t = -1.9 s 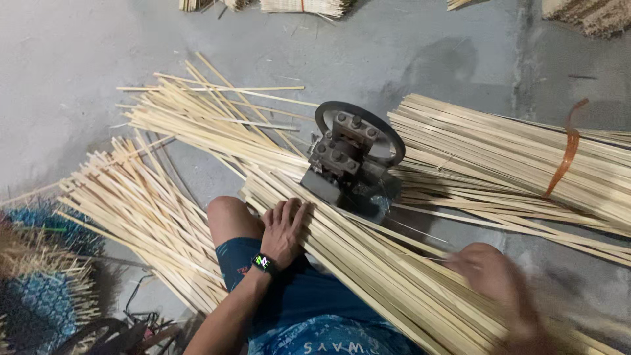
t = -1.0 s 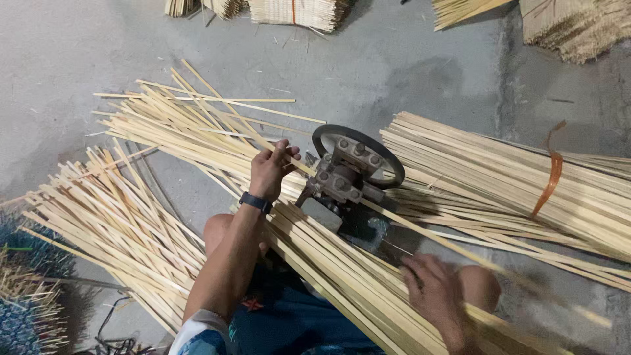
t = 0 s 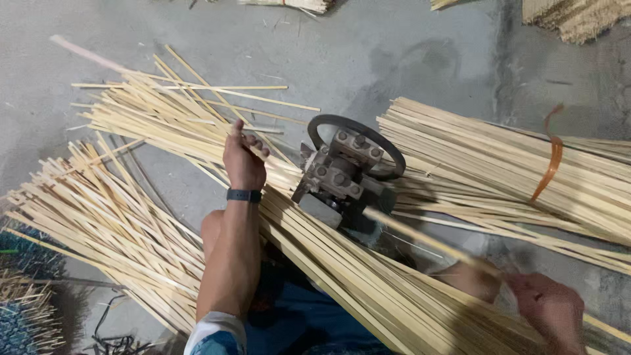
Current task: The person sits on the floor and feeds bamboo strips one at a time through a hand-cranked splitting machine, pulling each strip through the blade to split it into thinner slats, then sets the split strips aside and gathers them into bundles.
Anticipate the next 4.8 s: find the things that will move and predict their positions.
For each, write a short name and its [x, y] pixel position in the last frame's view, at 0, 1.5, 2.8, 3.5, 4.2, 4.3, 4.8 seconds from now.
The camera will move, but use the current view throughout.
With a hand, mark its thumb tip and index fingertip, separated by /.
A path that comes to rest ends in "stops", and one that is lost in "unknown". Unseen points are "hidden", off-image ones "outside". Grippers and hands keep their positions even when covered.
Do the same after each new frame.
bunch of split bamboo slats: hidden [208, 100] [237, 102] [233, 102] [237, 99] [228, 99] [230, 100]
bamboo strip: [498, 272] [174, 101] hidden hidden hidden hidden hidden
bamboo strip: hidden [508, 275] [167, 85] hidden hidden hidden hidden
bamboo strip: hidden hidden [483, 282] [443, 243] [159, 79] [159, 93] hidden
bamboo strip: hidden hidden hidden hidden [509, 273] [499, 270] [439, 227]
left hand: [235, 127]/[242, 120] [245, 127]/[252, 131] [264, 130]/[269, 131] [262, 128]/[269, 138] [264, 127]/[269, 134] [249, 125]/[257, 128] [264, 127]/[267, 135]
right hand: [515, 279]/[511, 279] [518, 281]/[515, 277] [483, 280]/[481, 273] [382, 261]/[383, 252] [511, 275]/[514, 275] [489, 267]/[493, 265] [392, 259]/[393, 243]

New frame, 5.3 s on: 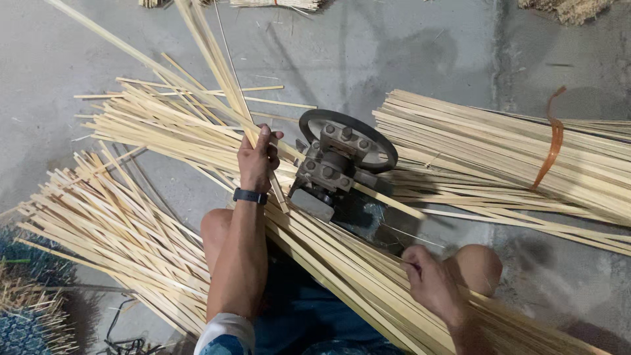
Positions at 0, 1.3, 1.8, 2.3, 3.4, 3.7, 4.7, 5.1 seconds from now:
bunch of split bamboo slats: [235, 99] [179, 111] [231, 103] [219, 107] [232, 109] [226, 109] [217, 108] [230, 106]
bamboo strip: hidden [441, 229] [226, 116] [161, 95] hidden hidden hidden hidden
bamboo strip: hidden hidden hidden [468, 271] [260, 141] [154, 91] hidden hidden
bamboo strip: hidden hidden hidden hidden hidden [467, 272] [359, 188] [197, 100]
left hand: [264, 127]/[267, 127] [219, 126]/[229, 132] [256, 124]/[262, 132] [243, 125]/[249, 129] [257, 129]/[262, 139] [248, 129]/[256, 136] [250, 123]/[253, 132] [259, 125]/[262, 132]
right hand: [402, 268]/[402, 262] [404, 251]/[404, 241] [394, 265]/[398, 253] [465, 274]/[463, 268] [397, 272]/[399, 265] [465, 273]/[465, 266] [399, 252]/[396, 252] [517, 278]/[514, 272]

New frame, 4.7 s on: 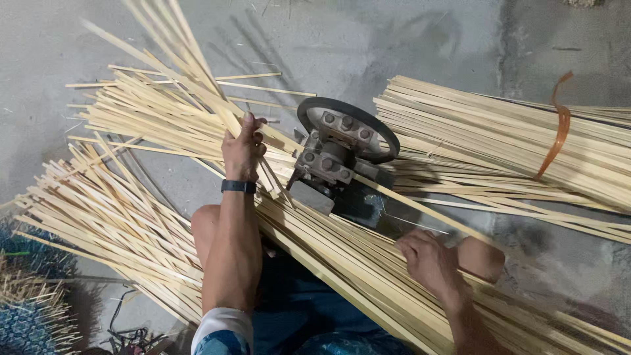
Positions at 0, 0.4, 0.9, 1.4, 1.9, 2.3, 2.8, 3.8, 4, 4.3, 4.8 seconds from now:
bunch of split bamboo slats: [212, 97] [225, 95] [191, 90] [229, 93] [214, 92] [196, 95] [221, 92] [211, 95] [183, 93] [204, 95] [228, 92]
bamboo strip: [360, 178] [191, 89] hidden hidden hidden hidden hidden hidden hidden hidden hidden
bamboo strip: hidden [501, 264] [464, 231] [269, 131] [156, 83] hidden hidden hidden hidden hidden hidden
bamboo strip: hidden hidden hidden hidden [511, 254] [500, 250] [465, 235] [150, 87] hidden hidden hidden
bamboo strip: hidden hidden hidden hidden hidden hidden hidden [495, 246] [466, 234] [383, 190] [215, 101]
left hand: [247, 113]/[250, 121] [256, 114]/[260, 122] [218, 112]/[236, 117] [257, 115]/[262, 118] [243, 111]/[247, 116] [227, 114]/[234, 120] [261, 122]/[255, 118] [234, 110]/[242, 112] [221, 111]/[230, 115] [247, 117]/[248, 119] [260, 117]/[259, 113]
right hand: [400, 243]/[398, 244] [520, 269]/[517, 263] [431, 233]/[431, 219] [400, 253]/[402, 248] [526, 261]/[522, 255] [503, 250]/[507, 251] [415, 236]/[420, 223] [496, 250]/[498, 241] [450, 233]/[451, 223] [401, 245]/[403, 236] [487, 259]/[487, 255]

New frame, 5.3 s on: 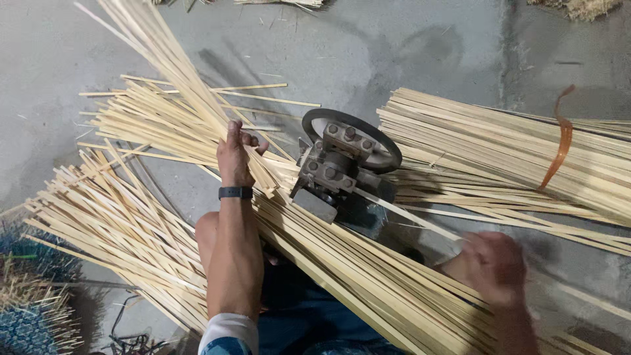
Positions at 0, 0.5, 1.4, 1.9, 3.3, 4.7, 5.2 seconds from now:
bunch of split bamboo slats: [197, 94] [222, 98] [230, 98] [198, 91] [206, 100] [201, 95] [227, 104]
bamboo strip: [488, 251] [459, 240] [227, 112] hidden hidden hidden hidden
bamboo strip: hidden hidden [459, 275] [499, 259] [160, 84] hidden hidden
bamboo strip: hidden hidden hidden hidden hidden [477, 250] [363, 188]
left hand: [232, 121]/[241, 126] [261, 130]/[259, 126] [266, 128]/[265, 125] [236, 120]/[244, 123] [238, 123]/[244, 126] [238, 124]/[242, 130] [264, 129]/[258, 126]
right hand: [460, 246]/[462, 240] [437, 248]/[450, 237] [440, 263]/[442, 258] [503, 264]/[511, 265] [484, 259]/[489, 250] [430, 228]/[427, 222] [386, 265]/[389, 257]

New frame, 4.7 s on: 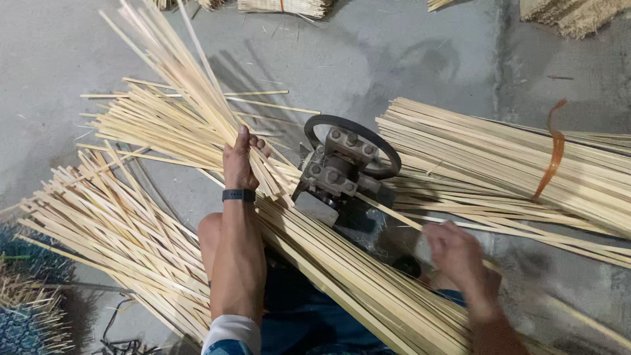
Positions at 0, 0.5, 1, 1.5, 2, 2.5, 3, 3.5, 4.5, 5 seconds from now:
bunch of split bamboo slats: [207, 99] [232, 108] [238, 111] [229, 113] [209, 105] [239, 108] [240, 107] [222, 110] [234, 103] [225, 99]
bamboo strip: [473, 256] [362, 193] [196, 96] [192, 107] hidden hidden hidden hidden hidden hidden
bamboo strip: hidden hidden hidden [451, 291] [497, 264] [424, 229] [221, 115] hidden hidden hidden
bamboo strip: hidden hidden hidden hidden hidden hidden hidden [510, 273] [274, 143] [166, 98]
bamboo strip: hidden hidden hidden hidden hidden hidden hidden hidden [477, 292] [483, 259]
left hand: [242, 128]/[245, 134] [267, 134]/[261, 131] [268, 134]/[266, 132] [256, 132]/[254, 133] [253, 134]/[251, 136] [273, 137]/[266, 130] [274, 138]/[268, 130] [250, 127]/[255, 132] [276, 139]/[267, 131] [257, 130]/[259, 131]
right hand: [428, 234]/[424, 228] [384, 270]/[387, 262] [385, 291]/[403, 273] [439, 288]/[444, 281] [497, 269]/[496, 261] [401, 265]/[403, 260] [415, 275]/[414, 269] [527, 291]/[530, 288] [459, 291]/[459, 275] [432, 242]/[437, 231]

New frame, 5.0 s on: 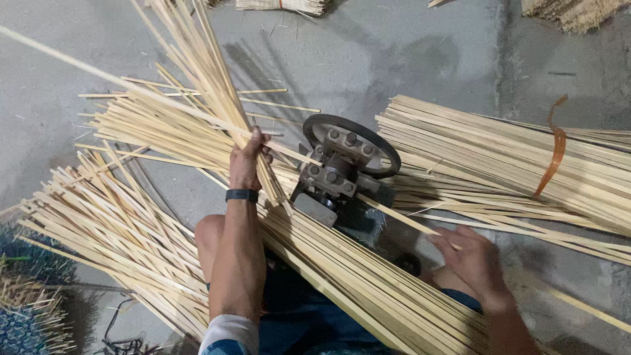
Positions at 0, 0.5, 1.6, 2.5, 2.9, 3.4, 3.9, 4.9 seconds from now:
bunch of split bamboo slats: [222, 99] [213, 105] [205, 99] [232, 101] [230, 103] [205, 105] [231, 103] [170, 119]
bamboo strip: [483, 258] [418, 221] hidden hidden hidden hidden hidden hidden
bamboo strip: hidden hidden [481, 259] [244, 133] [150, 86] hidden hidden hidden
bamboo strip: hidden hidden hidden hidden [478, 288] [501, 269] [395, 212] hidden
left hand: [255, 131]/[257, 131] [257, 137]/[258, 136] [244, 129]/[246, 132] [270, 137]/[262, 130] [264, 135]/[260, 130] [243, 132]/[248, 138] [269, 141]/[263, 136] [209, 147]/[215, 150]
right hand: [432, 242]/[437, 231] [385, 251]/[388, 237] [460, 256]/[463, 246] [413, 277]/[416, 275] [476, 288]/[474, 287] [524, 278]/[527, 276] [406, 266]/[408, 256] [399, 263]/[401, 254]

